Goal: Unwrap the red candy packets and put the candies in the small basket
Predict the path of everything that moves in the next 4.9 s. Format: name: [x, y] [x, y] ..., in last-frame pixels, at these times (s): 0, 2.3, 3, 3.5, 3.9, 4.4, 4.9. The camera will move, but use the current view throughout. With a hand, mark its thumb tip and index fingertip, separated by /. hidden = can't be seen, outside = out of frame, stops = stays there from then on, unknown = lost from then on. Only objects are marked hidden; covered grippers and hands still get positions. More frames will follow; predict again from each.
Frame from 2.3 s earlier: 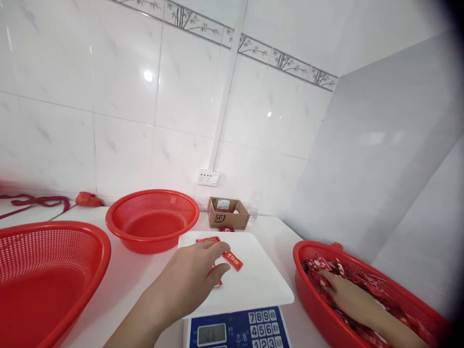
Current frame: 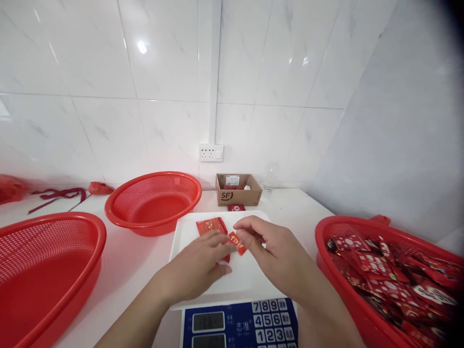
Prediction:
red packet with white flowers: hidden hidden hidden [357, 252] [251, 234] [233, 221] [231, 237]
narrow red and black candy packet: hidden hidden hidden hidden [301, 250] [265, 235] [258, 247]
left hand: [228, 267]/[241, 255] [219, 287]/[232, 260] [217, 313]/[238, 272] [225, 292]/[237, 256] [265, 270]/[238, 212] [233, 224]/[232, 215] [233, 238]/[240, 229]
right hand: [238, 229]/[233, 239] [332, 268]/[333, 297] [328, 262]/[328, 262] [370, 250]/[357, 245] [277, 235]/[269, 236] [239, 225]/[235, 217] [231, 242]/[217, 241]

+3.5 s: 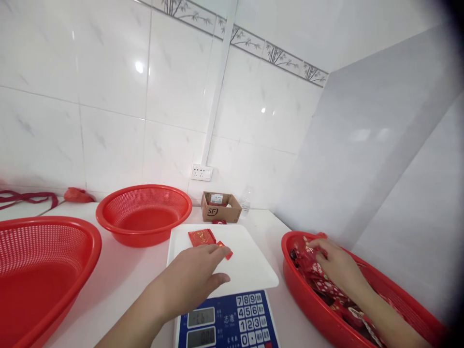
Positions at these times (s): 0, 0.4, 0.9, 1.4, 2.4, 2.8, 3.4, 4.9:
red packet with white flowers: [307, 253] [245, 232] [233, 223] [233, 233] [227, 238] [224, 240] [231, 235] [237, 243]
narrow red and black candy packet: hidden [275, 241] [253, 233] [251, 239] [249, 245] [249, 247] [259, 236] hidden
left hand: [227, 275]/[232, 253] [256, 252]/[234, 219] [235, 224]/[232, 219] [235, 233]/[237, 230] [234, 227]/[238, 236] [234, 233]/[238, 244] [211, 212]/[220, 220] [237, 229]/[236, 247]
right hand: [314, 251]/[307, 248] [262, 233]/[256, 234] [237, 226]/[233, 221] [235, 234]/[222, 237] [230, 238]/[231, 253] [228, 245]/[229, 257] [247, 228]/[239, 227] [229, 243]/[237, 258]

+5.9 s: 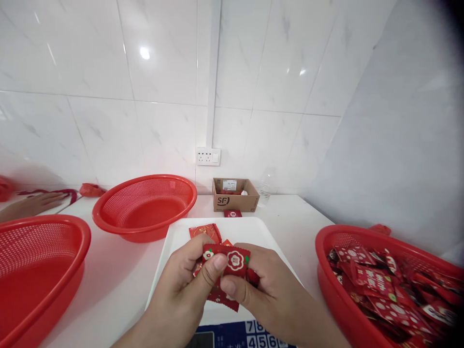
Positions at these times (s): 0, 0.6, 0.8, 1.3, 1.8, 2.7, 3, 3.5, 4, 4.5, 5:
red packet with white flowers: [225, 273] [218, 274] [217, 274] [232, 254] [239, 263] [223, 265] [221, 268] [231, 261] [235, 267] [231, 265] [229, 280]
narrow red and black candy packet: [252, 276] [251, 271] [252, 276] [263, 258] hidden hidden hidden [266, 261] [265, 276] hidden hidden
left hand: [231, 250]/[229, 271] [239, 255]/[234, 271] [240, 258]/[232, 278] [243, 257]/[255, 261] [241, 260]/[250, 290] [242, 269]/[245, 281] [241, 264]/[241, 283] [238, 258]/[251, 263] [231, 252]/[256, 257] [233, 256]/[243, 268] [241, 263]/[245, 284]
right hand: [217, 279]/[219, 292] [215, 282]/[239, 285] [214, 288]/[234, 292] [232, 251]/[232, 263] [218, 283]/[227, 290] [233, 258]/[242, 293] [230, 258]/[236, 289] [233, 247]/[234, 270] [226, 264]/[216, 279] [233, 252]/[216, 277] [231, 257]/[240, 292]

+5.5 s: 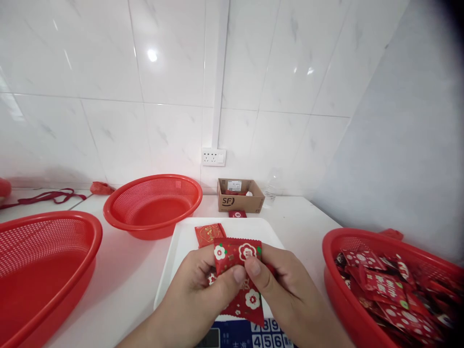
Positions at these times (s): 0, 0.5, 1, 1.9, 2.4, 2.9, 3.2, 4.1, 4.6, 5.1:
red packet with white flowers: [239, 276] [239, 278] [237, 281] [236, 279] [233, 266] [231, 255] [237, 257] [226, 242] [235, 242] [235, 247]
narrow red and black candy packet: hidden hidden hidden [276, 268] [272, 271] [264, 268] [267, 269] [259, 265] hidden hidden
left hand: [253, 266]/[258, 282] [256, 272]/[271, 266] [261, 281]/[265, 297] [248, 264]/[251, 271] [239, 250]/[250, 259] [228, 237]/[235, 229] [229, 237]/[235, 239] [219, 235]/[216, 232] [232, 239]/[237, 253] [236, 242]/[243, 265]
right hand: [241, 252]/[238, 282] [243, 250]/[255, 285] [240, 251]/[259, 285] [245, 249]/[263, 284] [236, 259]/[245, 274] [230, 256]/[235, 273] [233, 260]/[237, 275] [230, 248]/[232, 268] [240, 240]/[234, 267] [241, 241]/[234, 267]

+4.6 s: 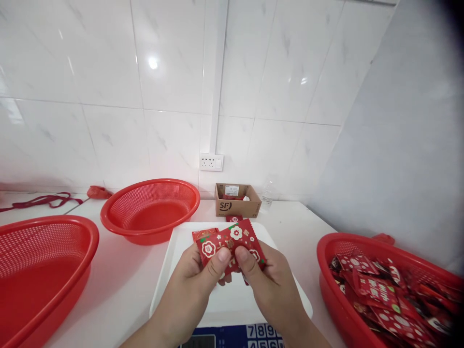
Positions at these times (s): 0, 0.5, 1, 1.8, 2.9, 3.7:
red packet with white flowers: [231, 246] [230, 251] [228, 251] [236, 254] hidden hidden
narrow red and black candy packet: hidden hidden hidden [250, 279] [255, 267] [235, 248]
left hand: [228, 243]/[233, 257] [231, 246]/[238, 269] [229, 238]/[243, 248] [246, 260]/[235, 305] [246, 276]/[254, 246] [236, 255]/[233, 253]
right hand: [235, 244]/[229, 271] [236, 245]/[229, 270] [233, 244]/[237, 273] [244, 239]/[244, 275] [266, 224]/[249, 212] [237, 245]/[235, 258]

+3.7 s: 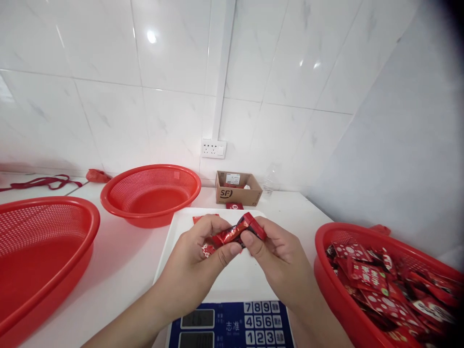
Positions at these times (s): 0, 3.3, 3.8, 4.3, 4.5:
narrow red and black candy packet: [239, 232] [222, 261] stops
left hand: [240, 238]/[236, 236] [184, 227]/[182, 208] unknown
right hand: [241, 229]/[237, 241] [333, 290]/[328, 280] [337, 302]/[329, 293] [333, 301]/[325, 292] [333, 295]/[326, 286]

